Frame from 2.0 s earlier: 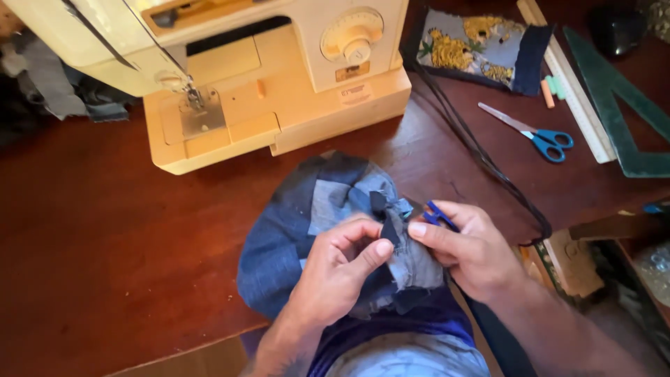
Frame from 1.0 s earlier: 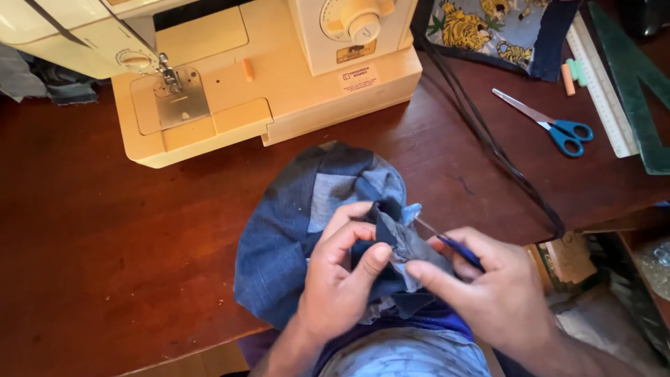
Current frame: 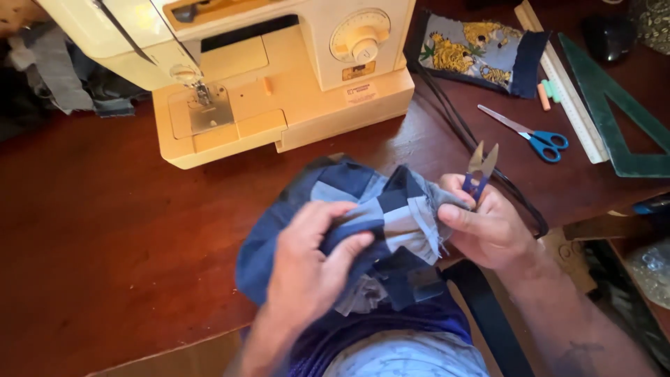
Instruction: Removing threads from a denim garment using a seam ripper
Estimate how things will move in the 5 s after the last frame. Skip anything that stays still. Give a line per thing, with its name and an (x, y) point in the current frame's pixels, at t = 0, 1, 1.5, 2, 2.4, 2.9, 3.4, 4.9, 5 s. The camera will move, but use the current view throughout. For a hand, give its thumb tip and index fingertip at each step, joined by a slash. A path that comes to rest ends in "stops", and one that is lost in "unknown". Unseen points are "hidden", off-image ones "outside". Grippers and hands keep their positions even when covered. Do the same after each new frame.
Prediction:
patchwork denim garment: (345, 225) (331, 228) (314, 243) (322, 242) (324, 240) (317, 241) (316, 240) (310, 243) (307, 242)
blue-handled thread snips: (477, 176) (494, 165) (447, 160) (414, 158) (380, 184) (430, 223) (407, 296) (418, 208) (429, 208)
left hand: (369, 237)/(359, 213) (337, 234)/(340, 228) (354, 232)/(344, 248) (376, 270)/(373, 270) (342, 248)/(351, 254) (344, 254)/(350, 259) (351, 303)/(336, 226) (345, 281)/(304, 209) (351, 299)/(340, 247)
right hand: (442, 209)/(468, 208) (438, 186)/(465, 188) (377, 197)/(415, 192) (387, 183)/(385, 169) (329, 200)/(367, 192) (372, 251)/(416, 240) (365, 292)/(395, 289) (366, 245)/(404, 229) (374, 245)/(410, 227)

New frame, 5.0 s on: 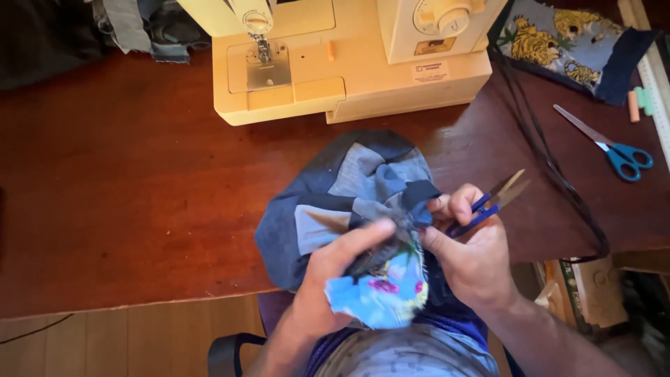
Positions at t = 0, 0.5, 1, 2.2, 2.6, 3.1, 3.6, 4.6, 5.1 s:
patchwork denim garment: (351, 218) (354, 221) (359, 226) (364, 211) (372, 220) (370, 222) (376, 222) (384, 220) (382, 221)
blue-handled thread snips: (488, 205) (484, 217) (472, 199) (521, 272) (525, 209) (497, 232) (501, 220) (433, 243) (433, 240)
left hand: (391, 284)/(387, 229) (357, 271)/(353, 208) (356, 240)/(331, 259) (405, 274)/(396, 275) (396, 251)/(394, 243) (396, 233)/(391, 232) (391, 239)/(395, 241) (393, 236)/(392, 238) (391, 231)/(388, 237)
right hand: (419, 234)/(462, 222) (412, 235)/(459, 227) (413, 231)/(453, 219) (457, 260)/(496, 263) (455, 217)/(494, 214) (427, 227)/(472, 234) (421, 229)/(476, 227) (439, 268)/(439, 232) (435, 259)/(440, 234)

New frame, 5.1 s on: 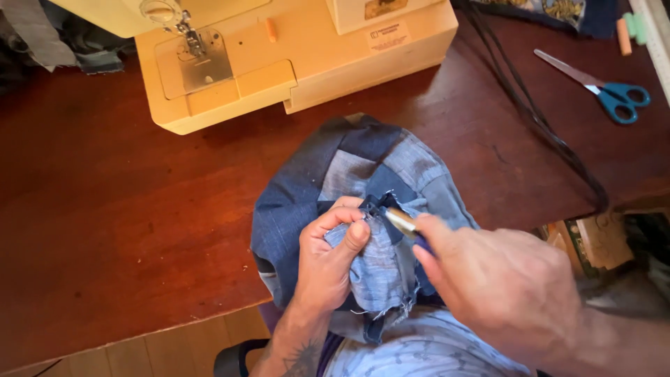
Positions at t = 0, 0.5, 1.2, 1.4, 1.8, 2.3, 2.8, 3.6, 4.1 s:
blue-handled thread snips: (411, 230) (410, 226) (438, 185) (447, 201) (456, 196) (456, 206) (435, 208) (432, 194) (432, 221)
left hand: (365, 225)/(366, 231) (368, 212)/(370, 213) (376, 253)/(405, 246) (392, 228)/(402, 215) (399, 230)/(398, 221) (387, 214)/(380, 227) (410, 232)/(379, 223) (384, 209)/(386, 216) (384, 206)/(385, 209)
right hand: (417, 251)/(419, 222) (424, 242)/(421, 240) (409, 198)/(404, 194) (400, 242)/(422, 208) (435, 211)/(440, 224) (411, 231)/(434, 204) (406, 232)/(414, 215) (400, 205)/(409, 207) (428, 243)/(427, 201)

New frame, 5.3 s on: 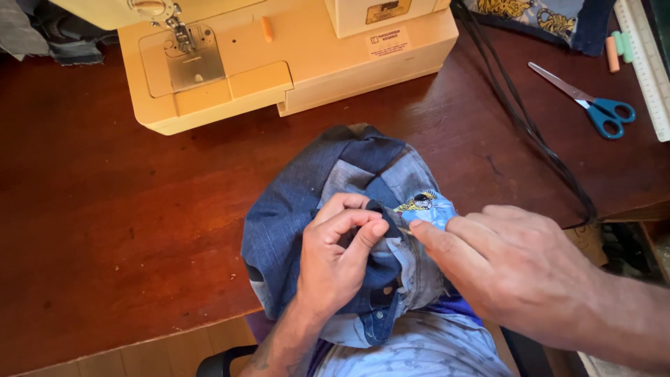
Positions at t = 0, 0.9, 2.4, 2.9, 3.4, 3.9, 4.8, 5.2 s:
patchwork denim garment: (343, 228) (342, 231) (348, 230) (351, 231) (357, 233) (350, 237) stops
blue-handled thread snips: (410, 232) hidden (437, 217) (434, 221) (449, 216) (452, 246) (450, 245) (434, 286)
left hand: (382, 221)/(383, 224) (384, 222)/(383, 225) (386, 225)/(384, 228) (398, 244)/(393, 244) (390, 234)/(385, 249) (380, 226)/(376, 236) (387, 268)/(389, 285) (395, 271)/(402, 279)
right hand: (438, 250)/(417, 232) (437, 246)/(414, 224) (409, 230)/(424, 225) (420, 229)/(426, 232) (420, 223)/(430, 228) (432, 252)/(437, 267) (421, 251)/(440, 248) (417, 292)/(418, 279)

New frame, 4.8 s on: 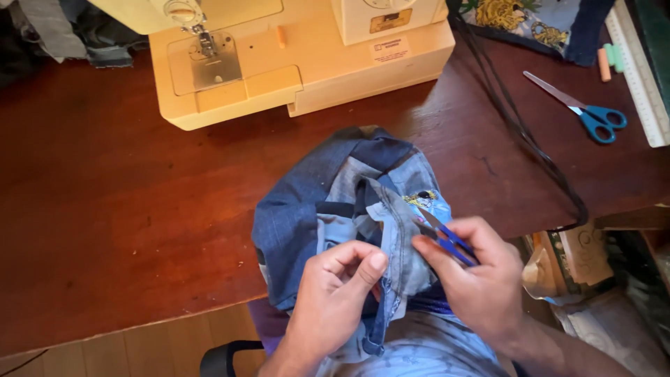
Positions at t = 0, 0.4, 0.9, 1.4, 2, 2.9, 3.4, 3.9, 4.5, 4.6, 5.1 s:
patchwork denim garment: (351, 228) (350, 227) (351, 225) (358, 216) stops
blue-handled thread snips: (445, 238) (428, 274) (437, 235) (437, 283) (443, 283) (439, 276) (439, 277) (432, 262) (431, 268) (430, 268) (455, 273)
left hand: (384, 255)/(386, 273) (392, 258)/(398, 266) (393, 244)/(401, 251) (392, 239)/(401, 247) (394, 239)/(403, 245) (394, 241)/(401, 248) (392, 241)/(402, 248) (395, 239)/(400, 250) (408, 253)/(403, 252) stops
right hand: (418, 242)/(435, 240) (412, 280)/(414, 267) (418, 240)/(416, 244) (429, 297)/(435, 289) (437, 292)/(442, 302) (433, 281)/(431, 291) (430, 283)/(432, 286) (445, 268)/(438, 294) (434, 282)/(431, 298) (434, 283)/(426, 294) (451, 283)/(444, 276)

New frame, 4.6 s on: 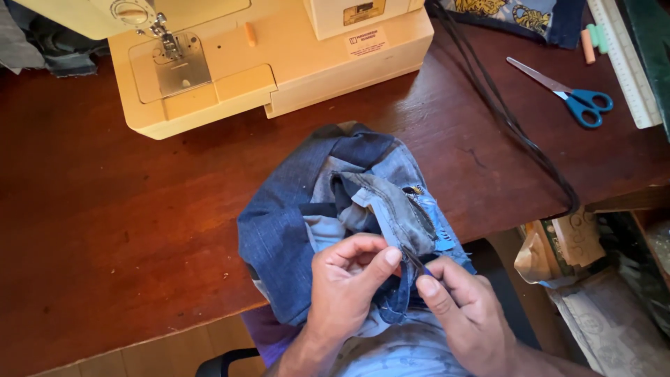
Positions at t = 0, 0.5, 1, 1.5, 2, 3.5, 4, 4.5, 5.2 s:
blue-handled thread snips: (421, 267) (446, 271) (445, 231) (449, 253) (438, 273) (414, 267) (414, 266) (412, 268) hidden
right hand: (425, 283)/(418, 294) (442, 283)/(435, 274) (418, 241)/(423, 249) (437, 264)/(441, 261) (439, 281)/(433, 261) (416, 283)/(425, 304) (417, 281)/(418, 299) (410, 283)/(421, 295) (422, 270)/(431, 300)

